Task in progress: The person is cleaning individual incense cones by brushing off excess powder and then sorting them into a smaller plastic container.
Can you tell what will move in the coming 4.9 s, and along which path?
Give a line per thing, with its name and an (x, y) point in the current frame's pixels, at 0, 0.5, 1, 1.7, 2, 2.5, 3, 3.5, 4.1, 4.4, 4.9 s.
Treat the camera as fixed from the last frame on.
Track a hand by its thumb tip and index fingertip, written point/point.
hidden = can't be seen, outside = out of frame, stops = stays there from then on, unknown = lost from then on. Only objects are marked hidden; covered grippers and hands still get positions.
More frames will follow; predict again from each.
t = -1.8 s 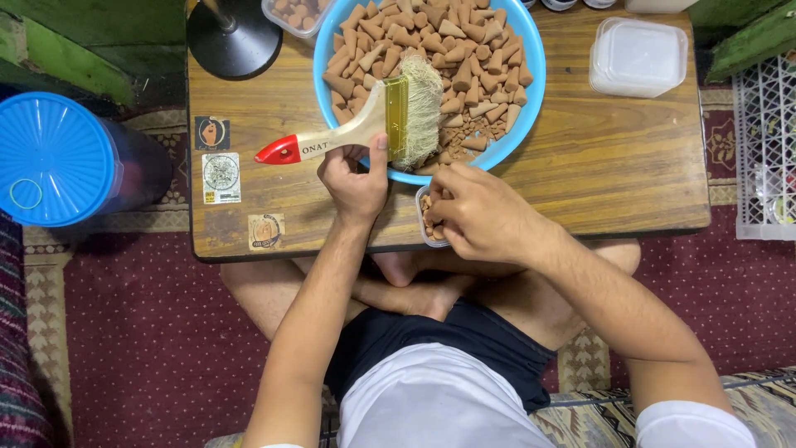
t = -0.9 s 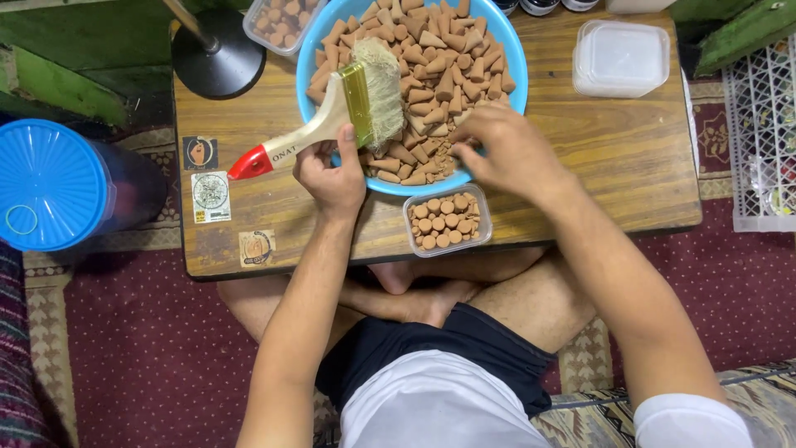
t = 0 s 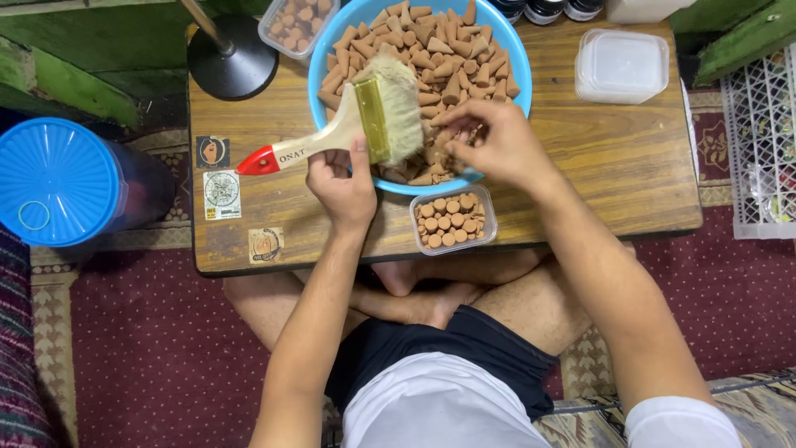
wide paintbrush with red-tipped handle: (346, 127) (359, 123) (360, 117) (361, 93) stops
brown incense cone: (453, 134) (449, 129) (447, 118) (446, 91) (442, 98) (451, 92) (443, 105) (445, 99) (443, 109) (443, 99) (445, 98)
left hand: (363, 133)/(349, 139) (371, 133)/(353, 129) (369, 126)/(351, 132) (374, 97)/(353, 118) (367, 97)/(354, 107) (372, 101)/(357, 120) (369, 101)/(357, 114) stops
right hand: (450, 154)/(444, 126) (449, 136)/(454, 113) (448, 128)/(452, 99) (449, 104)/(451, 82) (445, 108)/(446, 84) (458, 100)/(474, 63) (446, 117)/(444, 98) (453, 104)/(479, 63) (446, 117)/(442, 99) (454, 106)/(453, 89) (449, 108)/(449, 84)

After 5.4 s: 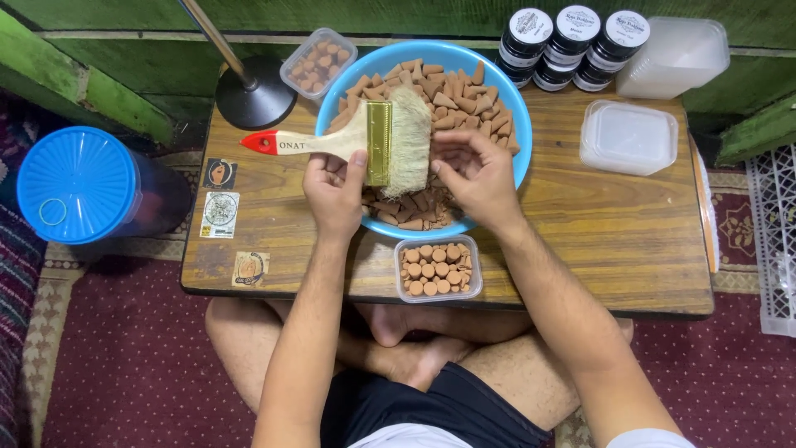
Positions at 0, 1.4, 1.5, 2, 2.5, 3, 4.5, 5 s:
right hand: (431, 163)/(437, 133) (437, 156)/(448, 127) (439, 154)/(446, 131) (443, 156)/(451, 136) (431, 167)/(437, 148) (433, 167)/(439, 148) (441, 158)/(439, 146) (440, 152)/(431, 149)

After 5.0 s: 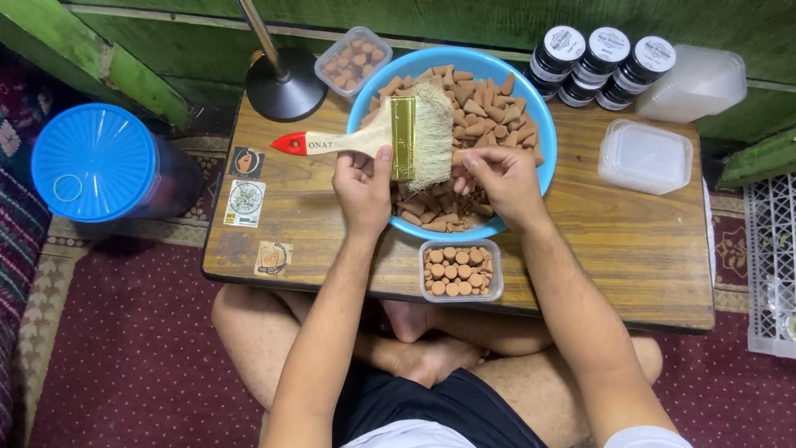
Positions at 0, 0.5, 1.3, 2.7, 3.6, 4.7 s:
wide paintbrush with red-tipped handle: (378, 138) (381, 141) (389, 148) (400, 156) (402, 121) (375, 95)
brown incense cone: (459, 158) (462, 162) (477, 270) hidden hidden hidden
left hand: (386, 145)/(375, 144) (394, 144)/(379, 163) (393, 161)/(386, 162) (407, 166)/(393, 174) (410, 133)/(397, 128) (387, 100)/(374, 98)
right hand: (469, 156)/(459, 153) (469, 168)/(470, 142) (491, 274)/(480, 276) (509, 296)/(505, 293) (520, 180)/(522, 178) (518, 199)/(522, 199)

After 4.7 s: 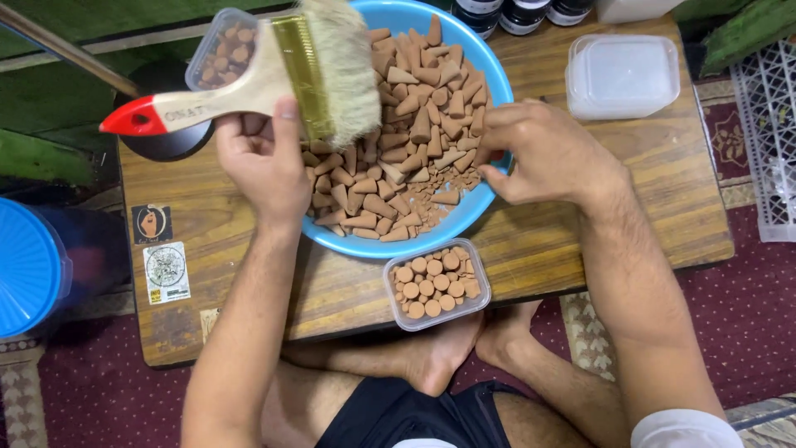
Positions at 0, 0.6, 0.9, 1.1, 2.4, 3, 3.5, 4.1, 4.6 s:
wide paintbrush with red-tipped handle: (267, 87) (282, 92) (288, 97) (288, 96) (293, 97) (320, 160) (312, 174) (317, 180) (321, 179)
left hand: (285, 91)/(268, 91) (297, 101)/(276, 109) (307, 105)/(284, 113) (309, 102)/(284, 108) (308, 112)/(288, 112) (339, 165)/(318, 181) (325, 182)/(309, 193) (336, 184)/(319, 201) (339, 182)/(322, 197)
right hand: (488, 165)/(492, 164) (485, 200)/(480, 202) (485, 199)/(477, 202) (482, 202)/(475, 204) (482, 216)/(470, 220) (484, 254)/(474, 254) (425, 222)/(421, 223) (431, 210)/(423, 219) (421, 223)/(415, 219)

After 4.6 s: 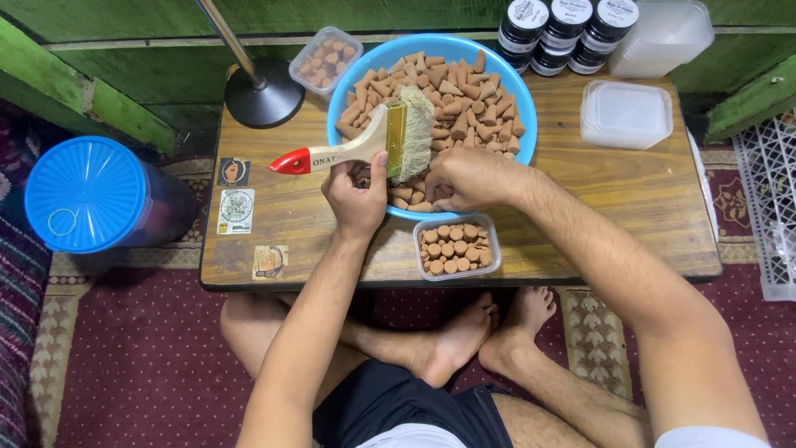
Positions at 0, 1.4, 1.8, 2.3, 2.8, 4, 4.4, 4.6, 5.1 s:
wide paintbrush with red-tipped handle: (372, 144) (365, 145) (382, 150) (397, 131) (394, 133) (401, 139) (402, 138) (402, 138) (383, 133)
small brown incense cone: hidden (454, 177) (458, 153) (467, 154) (468, 152) (469, 249) hidden hidden hidden
left hand: (385, 149)/(370, 160) (377, 152)/(363, 160) (393, 155)/(381, 169) (409, 135)/(395, 149) (405, 141)/(390, 148) (411, 145)/(392, 165) (410, 147)/(392, 164) (411, 147)/(390, 165) (395, 141)/(380, 151)
right hand: (442, 204)/(438, 199) (463, 183)/(461, 174) (464, 165)/(462, 150) (466, 161)/(478, 134) (469, 156)/(491, 122) (475, 246)/(475, 245) (473, 243)/(473, 242) (477, 249)/(475, 247) (505, 217)/(491, 214)

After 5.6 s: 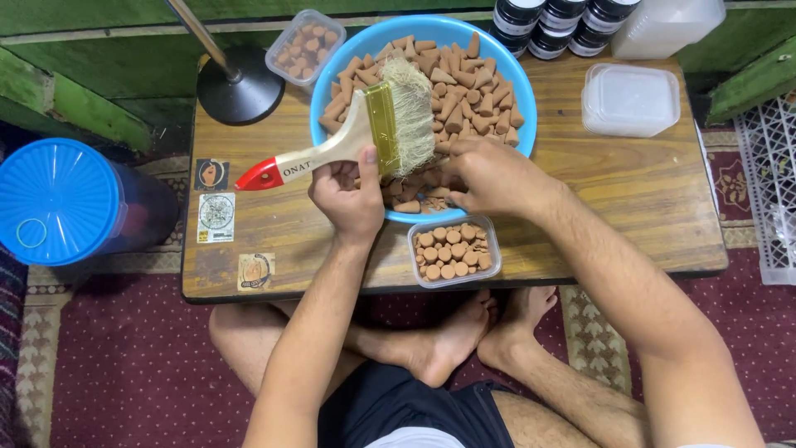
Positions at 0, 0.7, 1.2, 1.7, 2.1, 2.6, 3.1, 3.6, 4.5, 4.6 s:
wide paintbrush with red-tipped handle: (356, 138) (326, 136) (331, 134) (333, 134) (334, 135) (335, 135) (335, 136) (366, 110) stops
small brown incense cone: hidden hidden hidden hidden hidden hidden (428, 178) (446, 127) stops
left hand: (367, 147)/(355, 157) (346, 141)/(330, 153) (349, 141)/(336, 155) (350, 141)/(338, 155) (352, 139)/(338, 151) (353, 141)/(339, 152) (351, 142)/(338, 151) (376, 118)/(361, 122) (372, 122)/(359, 125) (370, 120)/(357, 123)
right hand: (454, 195)/(451, 187) (441, 188)/(441, 187) (428, 191)/(432, 185) (436, 186)/(442, 187) (448, 185)/(441, 182) (433, 190)/(433, 189) (436, 180)/(434, 177) (453, 136)/(452, 121) (448, 131)/(449, 118) (443, 138)/(446, 119)

